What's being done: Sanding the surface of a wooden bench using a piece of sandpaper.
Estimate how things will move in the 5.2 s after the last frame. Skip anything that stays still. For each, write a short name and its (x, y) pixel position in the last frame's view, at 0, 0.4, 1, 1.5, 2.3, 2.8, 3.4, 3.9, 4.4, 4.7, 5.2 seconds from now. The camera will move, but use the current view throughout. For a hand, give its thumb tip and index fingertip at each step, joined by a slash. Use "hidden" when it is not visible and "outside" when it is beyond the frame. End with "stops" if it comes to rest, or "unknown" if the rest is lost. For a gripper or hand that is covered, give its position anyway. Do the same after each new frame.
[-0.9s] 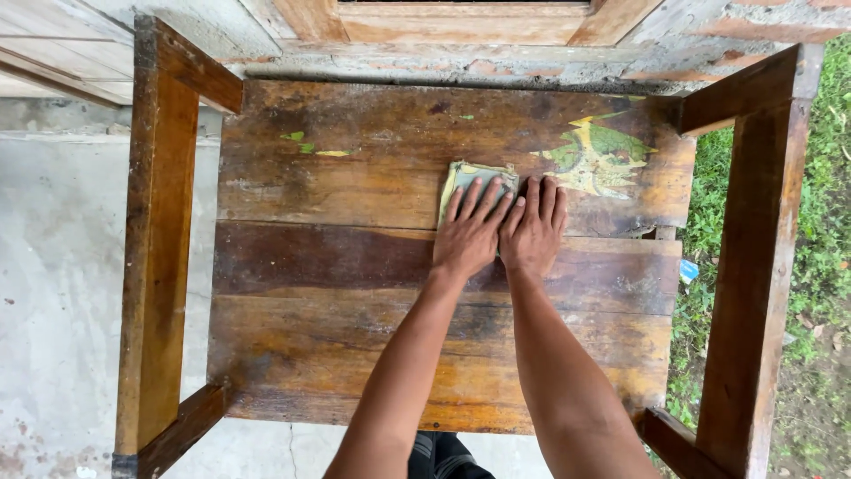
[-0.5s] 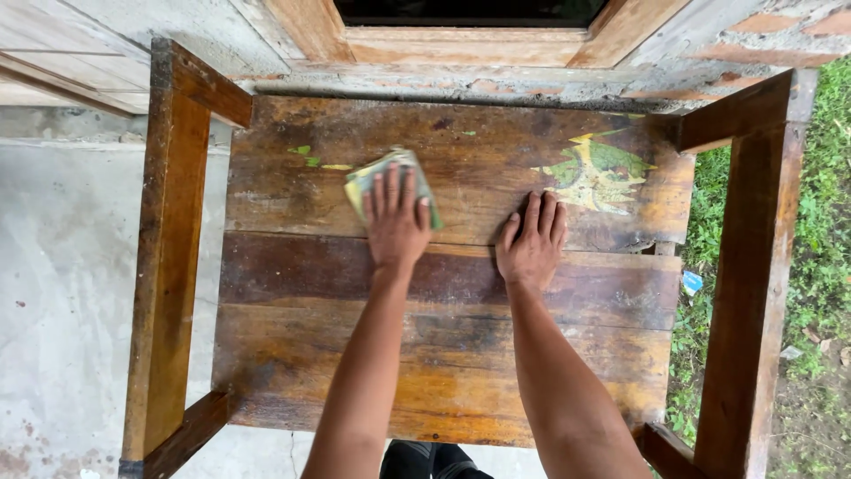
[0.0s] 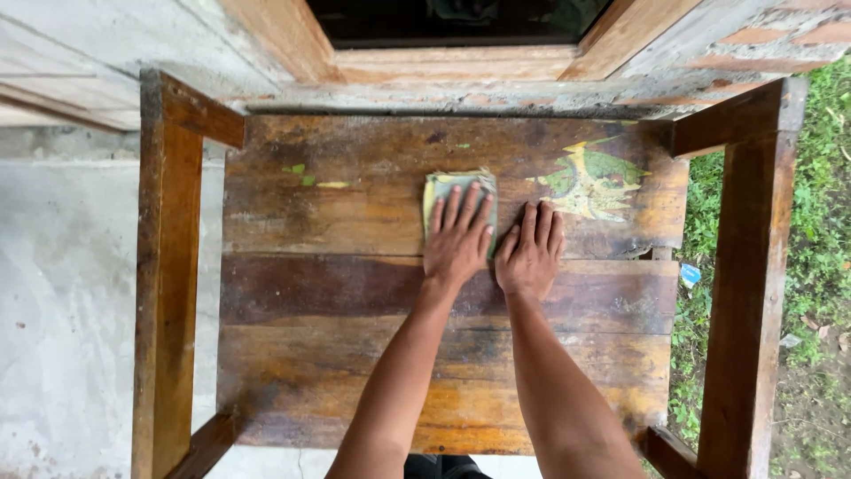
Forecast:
folded green-yellow sandpaper: (460, 208) (461, 206) (428, 192) (466, 185) (491, 143) (388, 148) (456, 171) (395, 153) (507, 141) (505, 143) (411, 148)
left hand: (486, 223)/(483, 189) (484, 232)/(491, 199) (460, 203)/(453, 170) (500, 206)/(496, 170) (514, 167)/(520, 131) (422, 157)/(410, 121) (482, 184)/(482, 148) (427, 159)/(413, 126) (532, 163)/(538, 127) (525, 174)/(537, 140) (443, 154)/(432, 120)
right hand: (516, 227)/(532, 202) (516, 229)/(531, 203) (518, 230)/(533, 204) (521, 208)/(539, 186) (518, 186)/(536, 163) (515, 184)/(537, 162) (514, 185)/(538, 164) (511, 185)/(539, 164) (527, 188)/(547, 163) stops

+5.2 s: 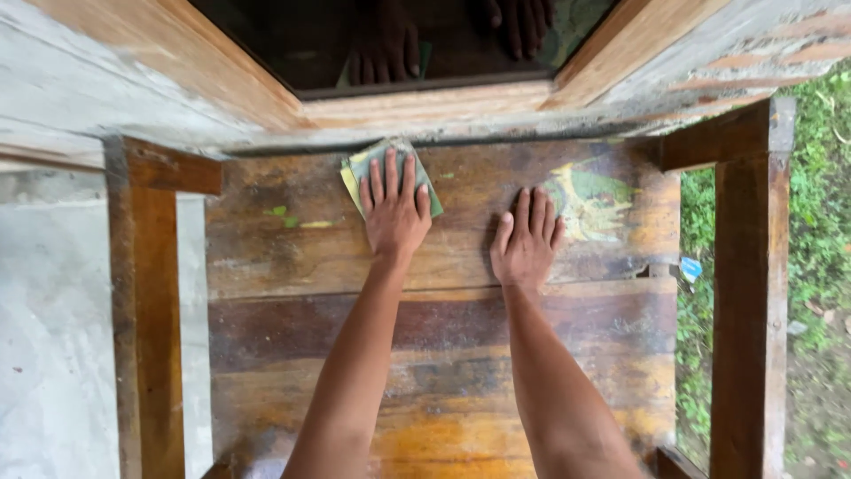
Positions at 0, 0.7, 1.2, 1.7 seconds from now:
folded green-yellow sandpaper: (391, 184) (413, 187) (412, 198) (430, 216)
left hand: (425, 187)/(411, 153) (446, 191)/(432, 159) (446, 200)/(428, 168) (463, 230)/(456, 194)

